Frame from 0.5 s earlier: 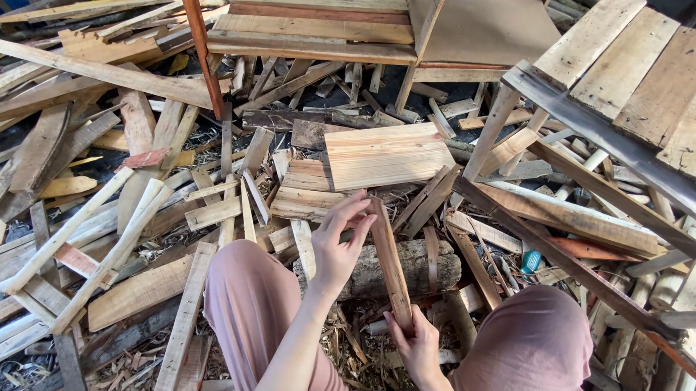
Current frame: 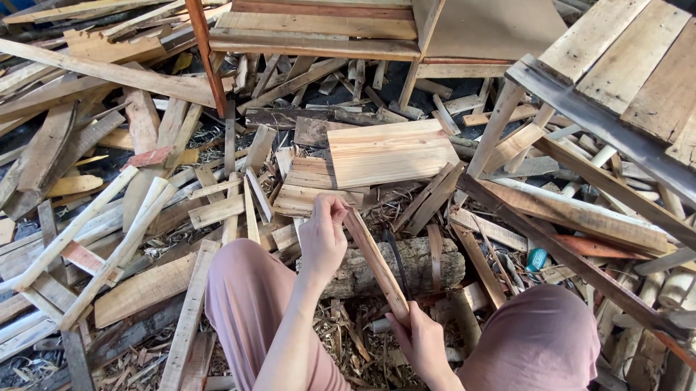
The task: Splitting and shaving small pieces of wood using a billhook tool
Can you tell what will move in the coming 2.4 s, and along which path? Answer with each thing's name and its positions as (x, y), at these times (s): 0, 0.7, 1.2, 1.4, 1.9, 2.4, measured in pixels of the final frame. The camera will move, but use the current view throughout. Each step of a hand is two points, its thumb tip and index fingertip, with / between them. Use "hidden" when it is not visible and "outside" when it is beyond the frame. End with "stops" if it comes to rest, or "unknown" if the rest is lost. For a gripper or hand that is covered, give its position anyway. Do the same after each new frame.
narrow brown wooden slat: (377, 266) (432, 224) (403, 249) (380, 220) (378, 225) (385, 230)
dark billhook with long handle: (402, 280) (402, 280) (402, 280) (402, 280) (416, 259) (383, 255)
left hand: (340, 212)/(339, 207) (373, 215)/(376, 204) (411, 247)/(404, 223) (397, 230)/(389, 204) (385, 238)/(375, 212) (390, 250)/(384, 236)
right hand: (391, 319)/(403, 320) (420, 284)/(414, 276) (424, 251)/(396, 272) (412, 275)/(433, 274) (429, 277)/(416, 258) (406, 329)/(411, 295)

